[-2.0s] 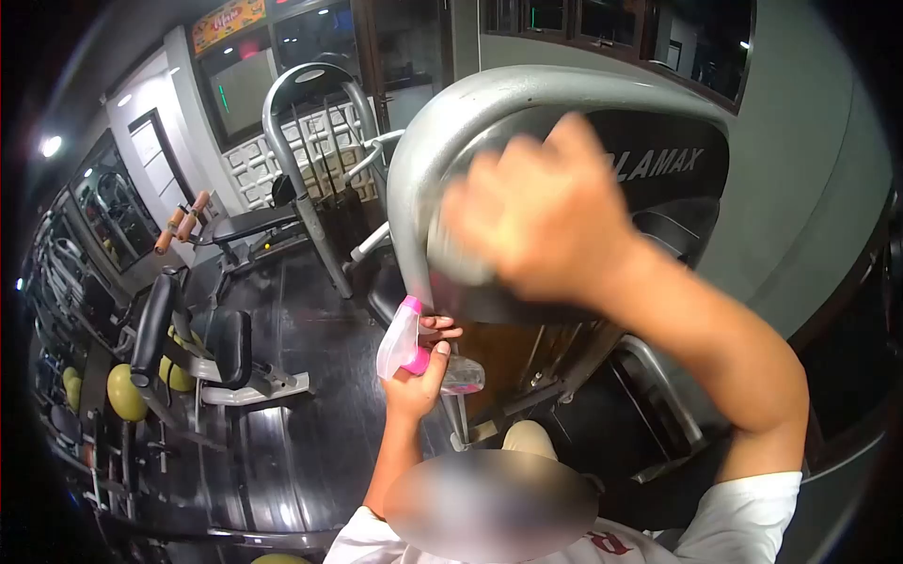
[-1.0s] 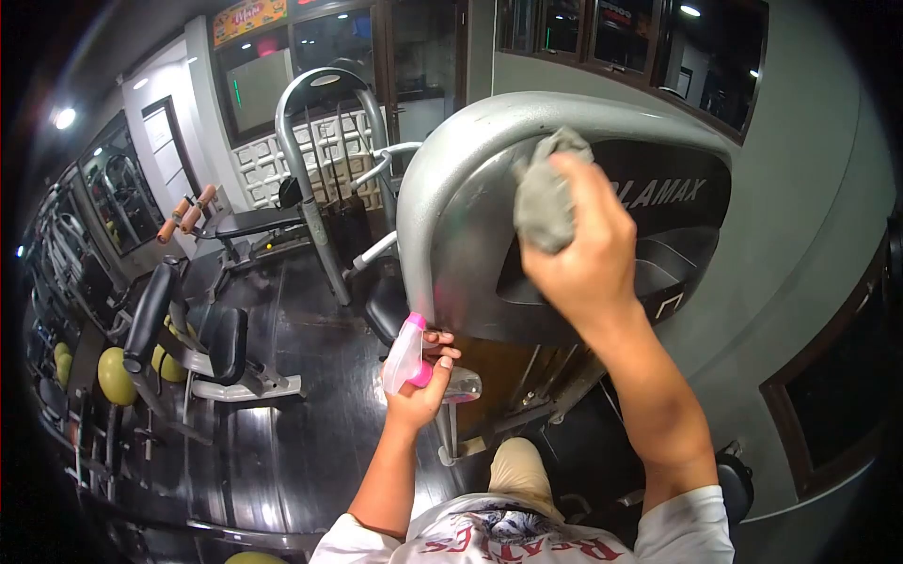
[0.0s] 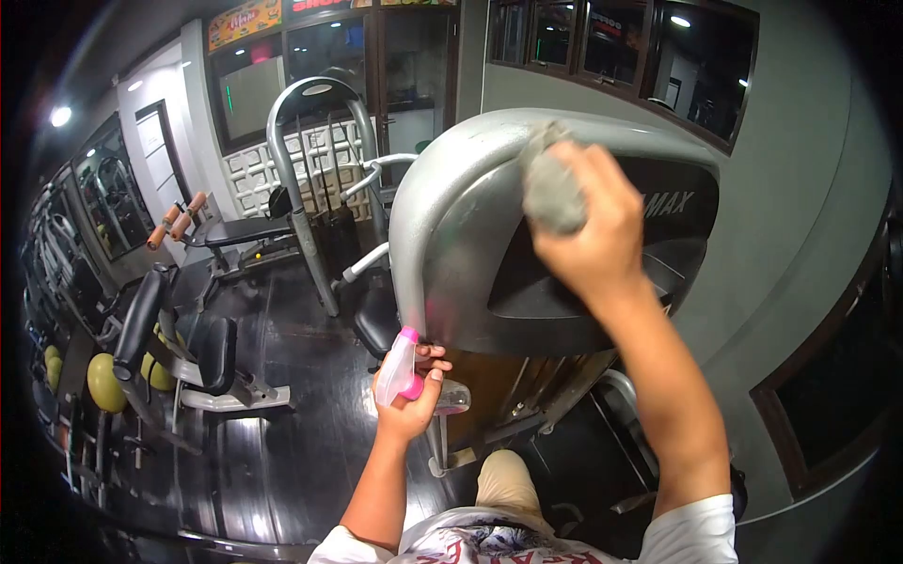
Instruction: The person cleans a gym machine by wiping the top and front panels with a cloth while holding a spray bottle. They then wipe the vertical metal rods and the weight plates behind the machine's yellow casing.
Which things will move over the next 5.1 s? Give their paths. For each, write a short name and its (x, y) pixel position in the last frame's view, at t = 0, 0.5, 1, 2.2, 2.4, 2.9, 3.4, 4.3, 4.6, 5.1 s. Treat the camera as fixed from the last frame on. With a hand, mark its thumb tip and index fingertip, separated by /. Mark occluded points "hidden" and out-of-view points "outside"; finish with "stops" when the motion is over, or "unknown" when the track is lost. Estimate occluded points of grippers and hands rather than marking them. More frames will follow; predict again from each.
clear spray bottle with pink nozzle: (419, 386) (421, 384) (422, 384) (417, 387) (416, 387) (415, 386) (414, 384) (411, 389) (413, 388) (565, 368)
gray cleaning cloth: (552, 183) (547, 201) (582, 200) (625, 171) (650, 176) (662, 164) (661, 169) (686, 178) (696, 178) (721, 186)
left hand: (436, 371)/(425, 349) (437, 371)/(427, 349) (440, 371)/(423, 351) (435, 375)/(420, 349) (435, 379)/(420, 349) (432, 382)/(418, 349) (430, 380)/(420, 347) (420, 383)/(415, 353) (422, 384)/(412, 353) (597, 354)/(557, 304)
right hand: (538, 203)/(550, 152) (524, 220)/(539, 174) (566, 198)/(581, 169) (606, 170)/(621, 149) (638, 170)/(650, 146) (653, 145)/(663, 141) (644, 155)/(657, 147) (677, 164)/(684, 160) (689, 170)/(696, 159) (711, 179)/(716, 168)

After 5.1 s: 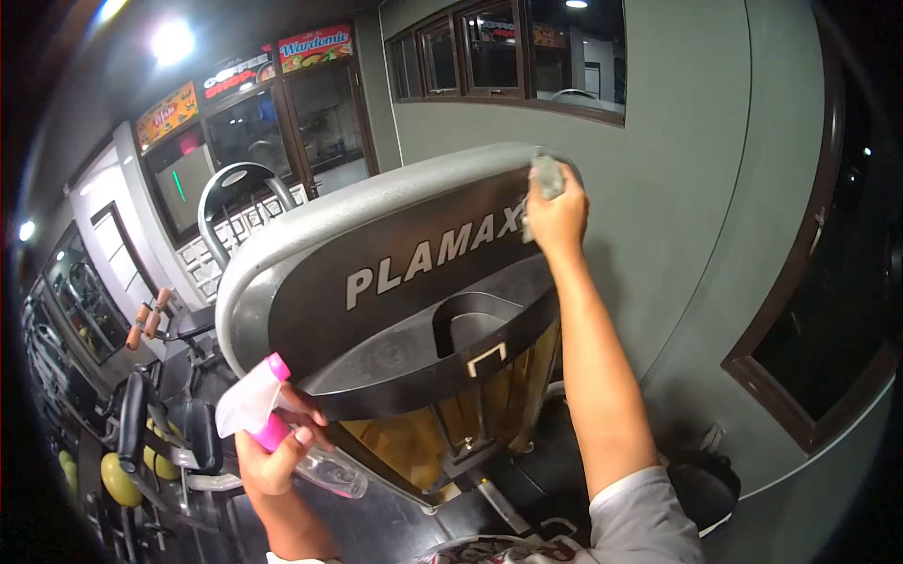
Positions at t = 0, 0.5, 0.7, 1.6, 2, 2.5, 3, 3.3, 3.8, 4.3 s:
clear spray bottle with pink nozzle: (285, 441) (319, 397) (332, 388) (340, 390) (338, 389) (338, 390) (335, 395) (333, 396) (248, 426) (259, 414)
gray cleaning cloth: (545, 182) (418, 261) (485, 235) (508, 199) (490, 194) (421, 218) (370, 292) (360, 279) (326, 342) (306, 296)
left hand: (305, 431)/(289, 390) (337, 386)/(322, 354) (356, 384)/(350, 347) (367, 394)/(364, 357) (365, 391)/(358, 355) (359, 393)/(364, 362) (362, 397)/(361, 368) (357, 400)/(360, 364) (251, 427)/(247, 391) (265, 413)/(254, 379)
right hand: (527, 179)/(533, 163) (433, 274)/(420, 244) (498, 244)/(488, 219) (506, 209)/(506, 183) (493, 199)/(487, 175) (431, 228)/(414, 206) (383, 288)/(368, 282) (371, 286)/(358, 269) (340, 329)/(337, 331) (321, 292)/(313, 290)

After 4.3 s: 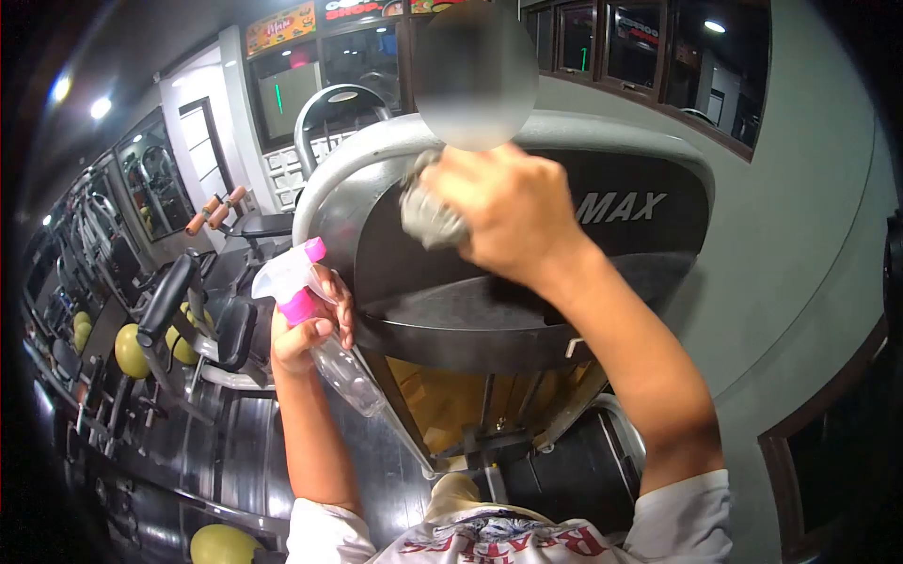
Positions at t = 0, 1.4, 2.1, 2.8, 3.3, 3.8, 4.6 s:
gray cleaning cloth: (430, 206) (394, 250) (418, 228) (402, 266) (498, 165) (424, 256) (437, 267)
right hand: (450, 207)/(442, 201) (423, 246)/(396, 226) (444, 219)/(430, 213) (427, 256)/(412, 244) (486, 168)/(480, 141) (446, 262)/(429, 242) (462, 276)/(454, 253)

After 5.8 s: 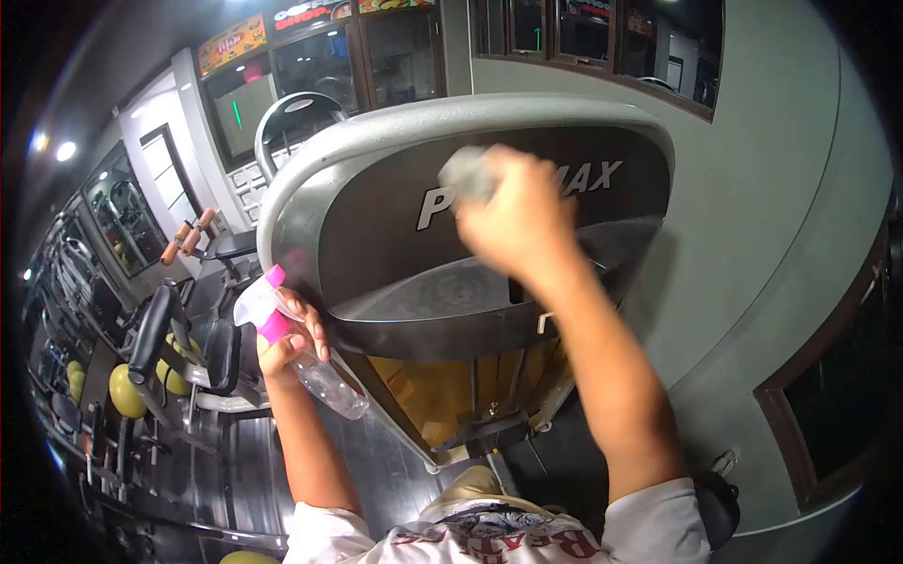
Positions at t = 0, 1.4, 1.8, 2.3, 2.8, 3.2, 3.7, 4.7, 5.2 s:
gray cleaning cloth: (467, 175) (441, 246) (481, 214) (453, 241) (434, 254) (475, 218) (519, 236) (563, 169) (506, 221)
left hand: (297, 341)/(290, 300) (300, 357)/(314, 333) (304, 358)/(314, 333) (309, 360)/(316, 335) (305, 359)/(313, 336) (310, 359)/(319, 333) (321, 353)/(324, 324) stops
right hand: (472, 197)/(478, 183) (449, 260)/(449, 237) (459, 210)/(470, 204) (457, 246)/(457, 229) (452, 247)/(448, 222) (476, 218)/(471, 192) (517, 244)/(520, 220) (557, 163)/(560, 143) (513, 231)/(507, 210)

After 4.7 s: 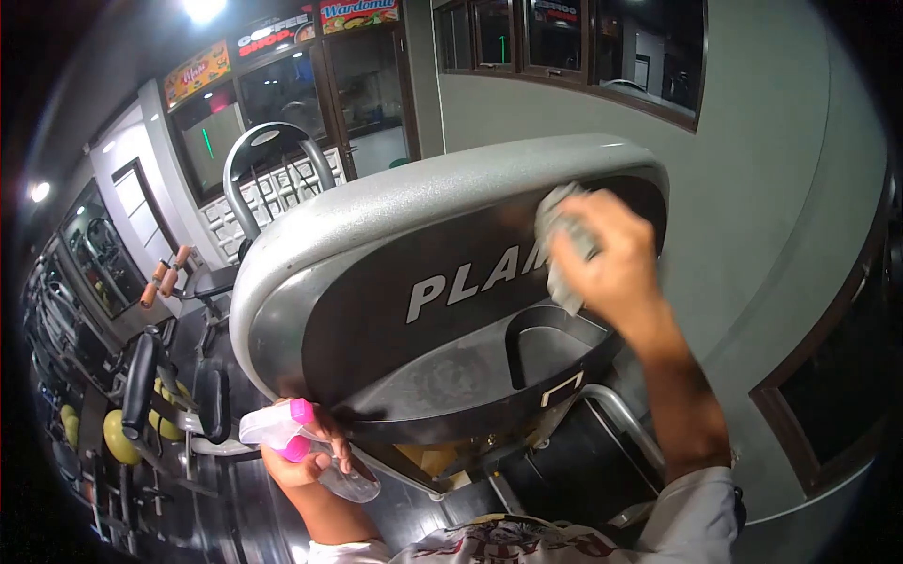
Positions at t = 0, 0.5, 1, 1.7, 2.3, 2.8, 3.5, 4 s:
clear spray bottle with pink nozzle: (308, 453) (308, 454) (310, 453) (314, 454) (353, 479) (486, 439) (478, 441) (480, 443)
gray cleaning cloth: (567, 243) (505, 302) (526, 273) (518, 291) (607, 238) (574, 244) (606, 243) (564, 272)
left hand: (324, 466)/(314, 422) (324, 464)/(315, 428) (327, 465)/(312, 428) (327, 460)/(315, 427) (378, 491)/(361, 453) (512, 453)/(513, 402) (497, 458)/(515, 414) (511, 466)/(500, 409)
right hand: (560, 235)/(563, 212) (512, 311)/(505, 292) (533, 282)/(540, 266) (515, 302)/(534, 291) (589, 203)/(608, 192) (565, 258)/(576, 243) (594, 224)/(610, 217) (562, 288)/(579, 273)

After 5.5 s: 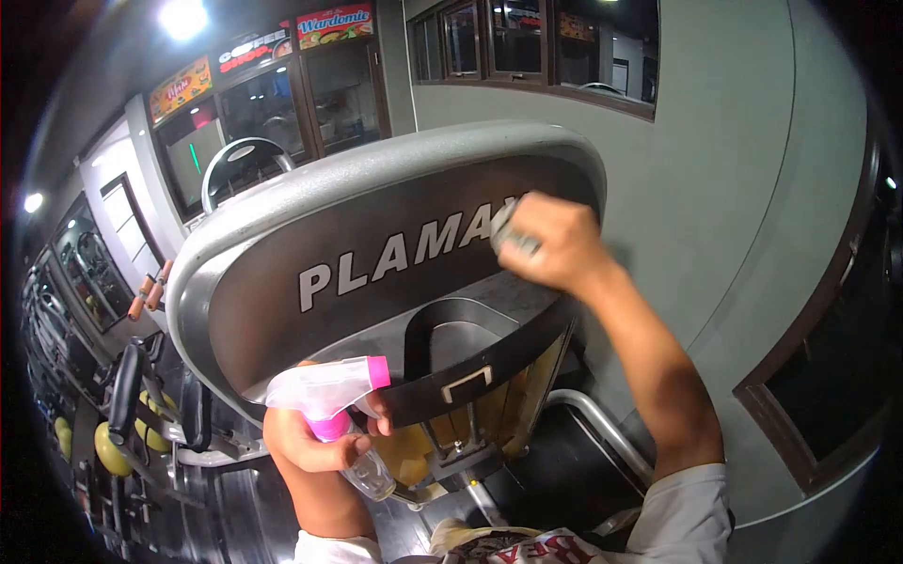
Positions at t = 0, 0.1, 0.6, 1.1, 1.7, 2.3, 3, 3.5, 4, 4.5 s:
clear spray bottle with pink nozzle: (337, 427) (337, 427) (337, 430) (337, 429) (336, 431) (339, 427) (342, 426) (340, 431) (349, 428) (358, 422)
gray cleaning cloth: (511, 233) (513, 233) (576, 215) (553, 223) (566, 230) (582, 236) (579, 241) (589, 252) (600, 252) (585, 216)
left hand: (360, 449)/(370, 402) (360, 448)/(368, 402) (355, 452)/(372, 404) (362, 453)/(374, 399) (368, 449)/(352, 391) (362, 448)/(379, 403) (375, 447)/(372, 397) (368, 453)/(376, 401) (382, 452)/(369, 391) (386, 440)/(394, 387)
right hand: (508, 243)/(521, 230) (508, 243)/(524, 228) (564, 193)/(579, 188) (543, 217)/(557, 206) (556, 216)/(570, 201) (568, 227)/(581, 215) (575, 225)/(589, 216) (587, 233)/(602, 225) (592, 223)/(612, 218) (567, 194)/(585, 183)

